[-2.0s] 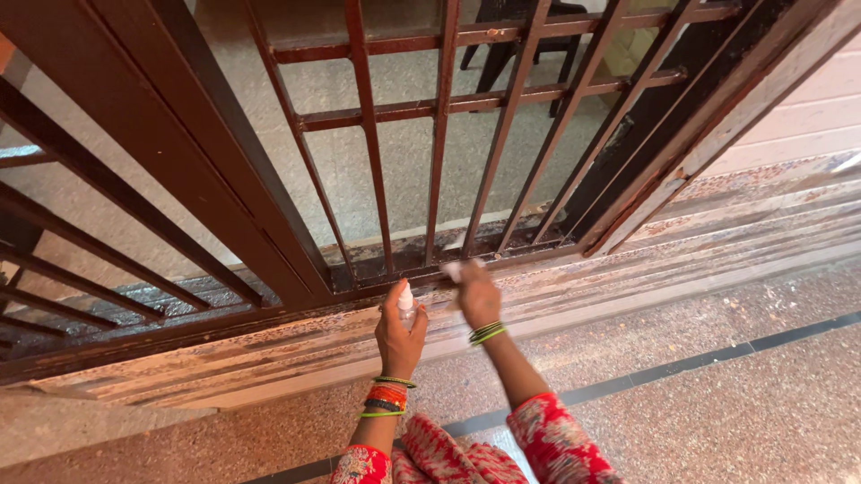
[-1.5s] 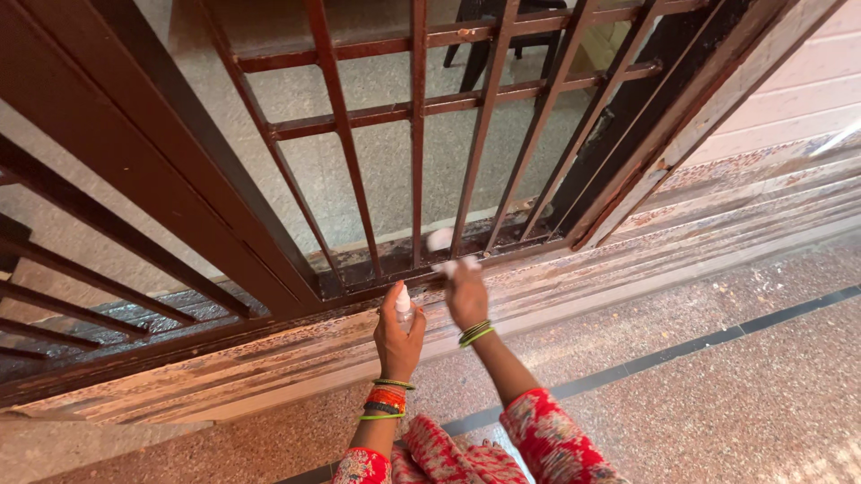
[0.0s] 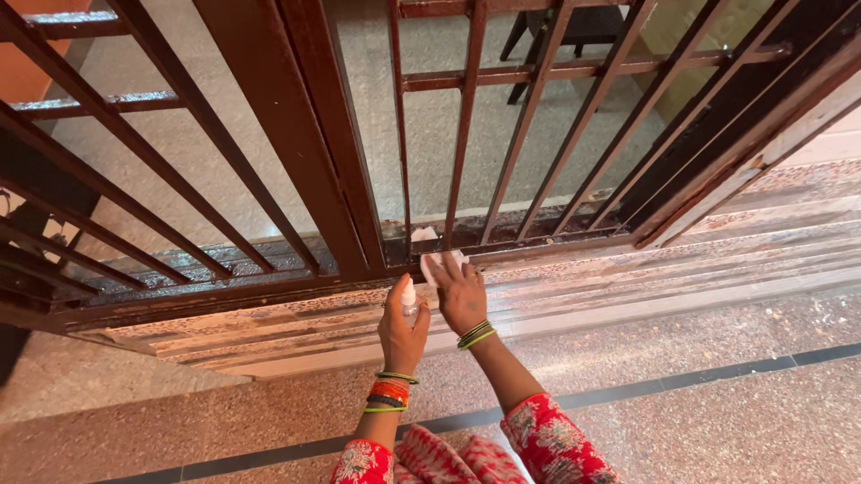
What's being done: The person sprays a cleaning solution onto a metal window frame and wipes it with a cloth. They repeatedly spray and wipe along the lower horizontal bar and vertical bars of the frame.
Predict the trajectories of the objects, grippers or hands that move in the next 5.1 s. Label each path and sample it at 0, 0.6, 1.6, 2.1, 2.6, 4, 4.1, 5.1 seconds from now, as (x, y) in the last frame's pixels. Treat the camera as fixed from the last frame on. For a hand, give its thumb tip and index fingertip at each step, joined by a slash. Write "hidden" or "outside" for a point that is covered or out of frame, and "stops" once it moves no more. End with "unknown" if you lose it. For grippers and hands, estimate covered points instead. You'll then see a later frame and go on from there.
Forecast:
small white spray bottle: (409, 297) (433, 286) (469, 296) (435, 303) (397, 301) (366, 308) (360, 308) (336, 311)
stained white cloth: (441, 263) (503, 262) (549, 259) (463, 269) (526, 271) (407, 273) (407, 269) (395, 287)
left hand: (423, 303)/(403, 277) (451, 290)/(428, 264) (483, 296)/(461, 273) (444, 303)/(428, 283) (414, 300)/(391, 279) (378, 309)/(358, 285) (374, 310)/(353, 285) (352, 311)/(329, 288)
right hand: (443, 290)/(433, 263) (496, 277)/(500, 262) (548, 270)/(550, 252) (465, 284)/(460, 269) (525, 275)/(531, 265) (400, 298)/(404, 269) (400, 294)/(404, 265) (397, 302)/(386, 291)

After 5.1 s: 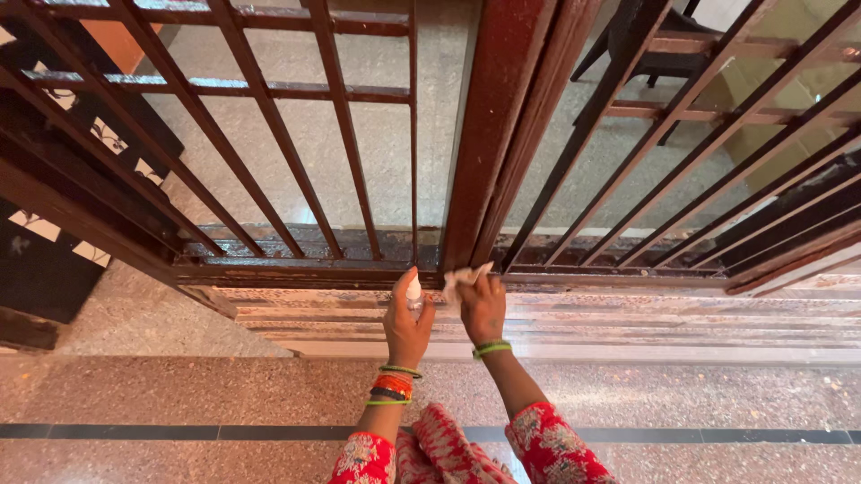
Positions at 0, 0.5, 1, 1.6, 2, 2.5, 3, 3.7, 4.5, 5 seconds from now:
small white spray bottle: (414, 293) (413, 291) (406, 291) (414, 292) (416, 291) (410, 296) (398, 307) (397, 307) (363, 297) (342, 287)
stained white cloth: (465, 278) (497, 199) (458, 281) (494, 231) (470, 263) (470, 251) (423, 275) (481, 271) (471, 268) (416, 270)
left hand: (428, 295)/(411, 270) (426, 295)/(410, 267) (419, 291)/(404, 267) (428, 293)/(411, 267) (431, 294)/(413, 268) (424, 299)/(408, 276) (412, 309)/(394, 285) (411, 310)/(392, 286) (378, 299)/(358, 273) (355, 293)/(338, 266)
right hand: (465, 293)/(456, 281) (489, 235)/(483, 221) (456, 300)/(446, 285) (472, 263)/(472, 246) (464, 287)/(465, 266) (461, 275)/(464, 251) (429, 300)/(419, 288) (460, 276)/(471, 275) (458, 276)/(464, 273) (409, 280)/(414, 268)

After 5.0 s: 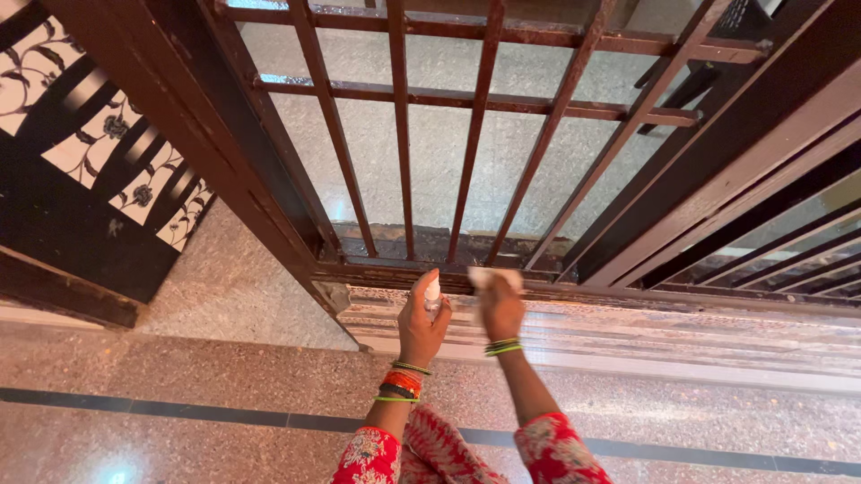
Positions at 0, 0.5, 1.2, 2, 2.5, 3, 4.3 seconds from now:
small white spray bottle: (433, 294) (418, 292) (418, 291) (420, 295) (398, 296) (380, 307) (372, 307)
stained white cloth: (494, 278) (448, 275) (459, 283) (468, 279) (527, 278) (429, 273) (370, 285)
left hand: (445, 301)/(432, 273) (432, 299)/(417, 271) (433, 297)/(417, 269) (434, 297)/(419, 272) (413, 298)/(396, 275) (393, 307)/(376, 285) (386, 310)/(366, 286)
right hand: (486, 288)/(492, 276) (431, 298)/(430, 285) (447, 308)/(445, 293) (444, 290)/(439, 271) (515, 287)/(522, 270) (441, 283)/(435, 266) (396, 304)/(390, 289)

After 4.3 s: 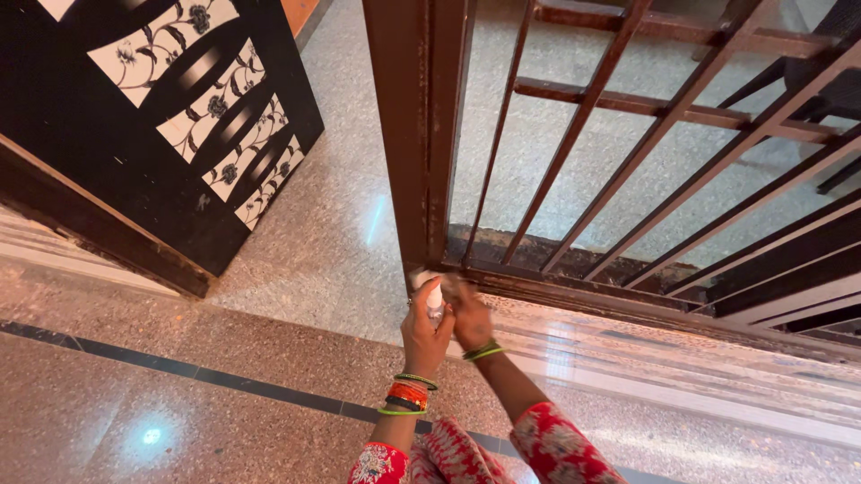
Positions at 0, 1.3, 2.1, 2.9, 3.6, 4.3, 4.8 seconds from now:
small white spray bottle: (436, 301) (437, 296) (435, 300) (462, 304) (469, 304) (482, 304) (512, 314)
stained white cloth: (425, 280) (593, 307) (586, 298) (604, 294) (607, 300) (584, 310) (567, 274)
left hand: (448, 306)/(433, 280) (449, 299)/(436, 274) (447, 303)/(435, 279) (474, 305)/(462, 279) (482, 308)/(470, 282) (495, 311)/(486, 284) (525, 319)/(520, 291)
right hand: (448, 301)/(445, 286) (581, 312)/(599, 301) (575, 300)/(593, 296) (600, 305)/(614, 292) (597, 314)/(604, 291) (581, 327)/(575, 306) (562, 300)/(571, 269)

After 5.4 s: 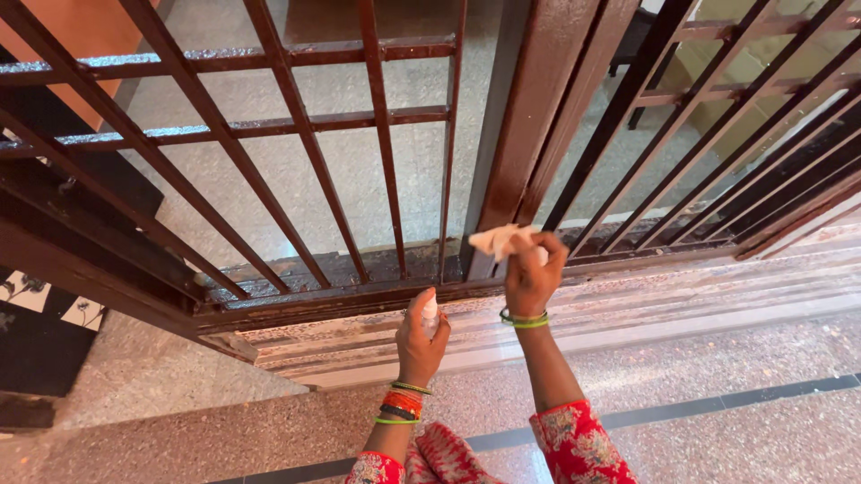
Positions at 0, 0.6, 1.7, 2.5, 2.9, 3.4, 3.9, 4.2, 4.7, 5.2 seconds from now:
small white spray bottle: (429, 315) (431, 312) (446, 315) (482, 300) (503, 294) (517, 294) (546, 288) stops
stained white cloth: (506, 242) (519, 291) (502, 276) (514, 272) (562, 267) (627, 260) (543, 272) (646, 259) (551, 280) (558, 275)
left hand: (442, 313)/(428, 290) (444, 312)/(429, 289) (459, 314)/(449, 291) (497, 300)/(487, 278) (515, 296)/(503, 273) (528, 295)/(515, 272) (553, 288)/(544, 265) (556, 291)/(548, 271) stops
right hand: (515, 254)/(515, 241) (517, 296)/(519, 280) (509, 274)/(508, 259) (527, 287)/(527, 275) (568, 269)/(572, 254) (630, 264)/(640, 249) (546, 285)/(542, 262) (645, 261)/(645, 244) (572, 288)/(568, 275) (569, 278)/(572, 259)

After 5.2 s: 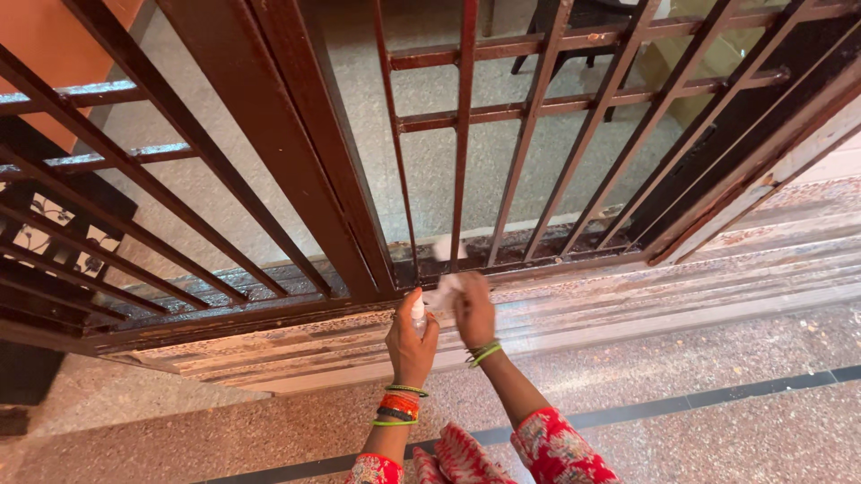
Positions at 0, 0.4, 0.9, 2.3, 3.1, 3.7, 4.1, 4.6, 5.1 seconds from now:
small white spray bottle: (418, 312) (421, 309) (447, 319) (435, 323) (523, 310) (581, 293) (610, 286) (599, 293) (618, 296)
stained white cloth: (447, 290) (523, 289) (439, 292) (541, 277) (559, 295) (566, 271) (633, 279) (658, 199) (600, 264)
left hand: (428, 314)/(414, 292) (434, 311)/(419, 287) (461, 316)/(442, 299) (449, 323)/(433, 300) (533, 308)/(517, 287) (592, 302)/(582, 273) (620, 296)/(611, 265) (613, 299)/(599, 273) (627, 300)/(617, 274)
right hand: (458, 293)/(460, 275) (531, 278)/(537, 261) (441, 314)/(431, 287) (543, 277)/(542, 267) (568, 278)/(561, 263) (563, 281)/(557, 265) (644, 292)/(636, 267) (689, 186)/(705, 144) (618, 265)/(625, 245)

